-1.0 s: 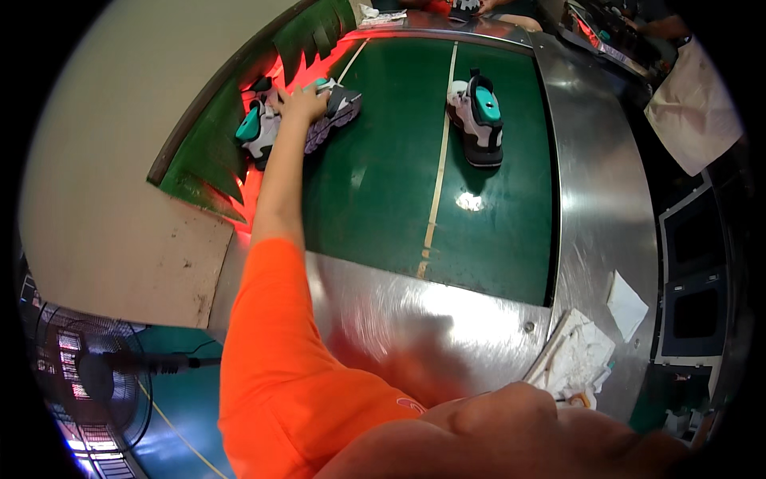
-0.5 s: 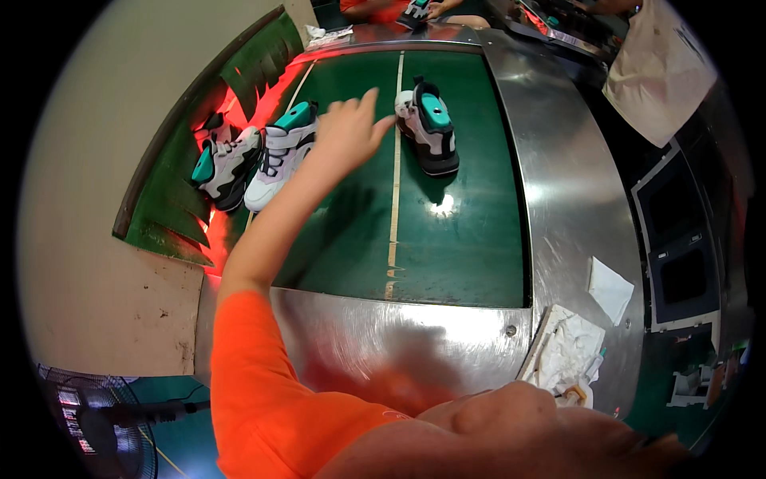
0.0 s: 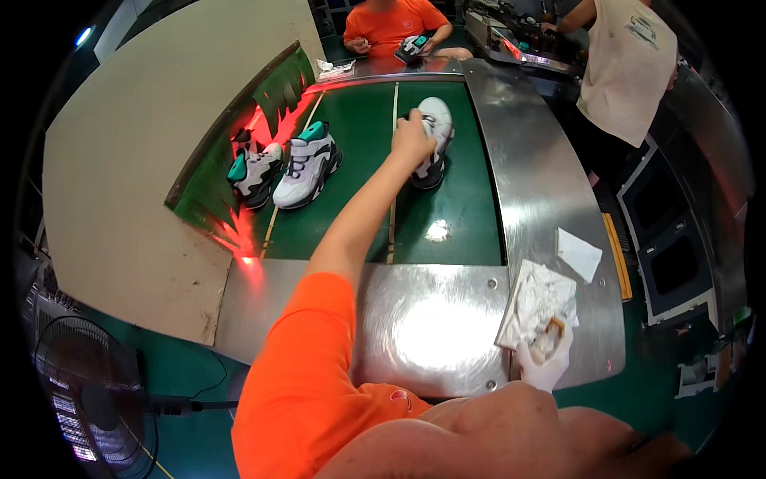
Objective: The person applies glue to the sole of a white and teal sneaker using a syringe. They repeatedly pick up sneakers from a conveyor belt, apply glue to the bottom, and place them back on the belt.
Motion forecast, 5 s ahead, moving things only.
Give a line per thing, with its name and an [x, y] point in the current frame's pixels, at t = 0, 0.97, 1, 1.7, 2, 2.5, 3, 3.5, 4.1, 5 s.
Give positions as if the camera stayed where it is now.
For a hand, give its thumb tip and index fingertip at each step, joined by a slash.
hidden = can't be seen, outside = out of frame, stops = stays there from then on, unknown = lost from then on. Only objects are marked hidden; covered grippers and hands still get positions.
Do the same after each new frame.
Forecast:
white and teal sneaker: [431, 141] [385, 354] [385, 354] [383, 354] [385, 356] [386, 355] [384, 356] [387, 358] stops
glue syringe with teal tip: [549, 338] [503, 384] [501, 383] [487, 378] [502, 378] [506, 386] [503, 397] [496, 406] [494, 364] [494, 414]
left hand: [431, 142]/[420, 118] [355, 386]/[370, 380] [354, 385]/[369, 380] [351, 375]/[367, 358] [354, 377]/[368, 361] [361, 388]/[365, 371] [359, 385]/[366, 372] [361, 385]/[371, 376] [364, 388]/[376, 380] [365, 390]/[377, 382]
right hand: [522, 343]/[556, 318] [545, 450]/[506, 372] [544, 448]/[503, 371] [531, 424]/[487, 366] [542, 425]/[498, 369] [542, 428]/[498, 380] [533, 439]/[498, 388] [510, 456]/[493, 398] [445, 403]/[496, 354] [503, 478]/[493, 400]

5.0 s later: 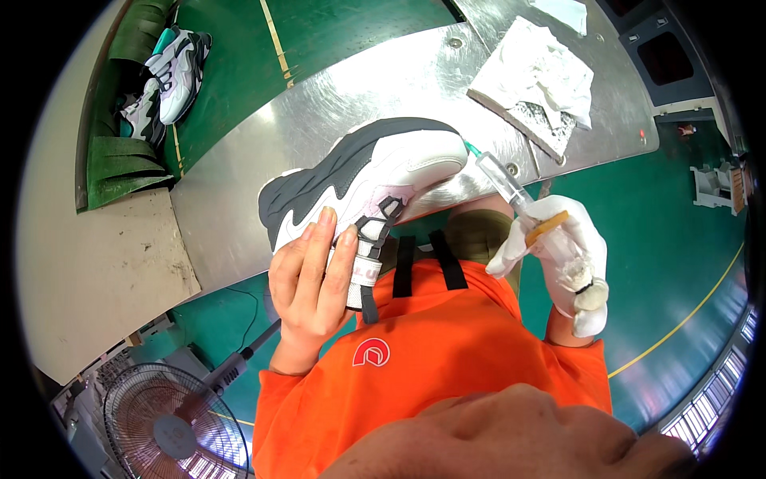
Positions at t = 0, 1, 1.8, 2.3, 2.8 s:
white and teal sneaker: [359, 194] [352, 127] [336, 141] [278, 140] [260, 148]
glue syringe with teal tip: [536, 219] [482, 172] [487, 175] [363, 47] [275, 72]
left hand: [343, 247]/[349, 228] [309, 182]/[308, 109] [428, 99]/[427, 93] [211, 63]/[242, 32] [173, 109]/[204, 91]
right hand: [584, 333]/[524, 197] [487, 264]/[477, 192] [500, 271]/[478, 169] [458, 210]/[346, 47] [334, 101]/[274, 69]

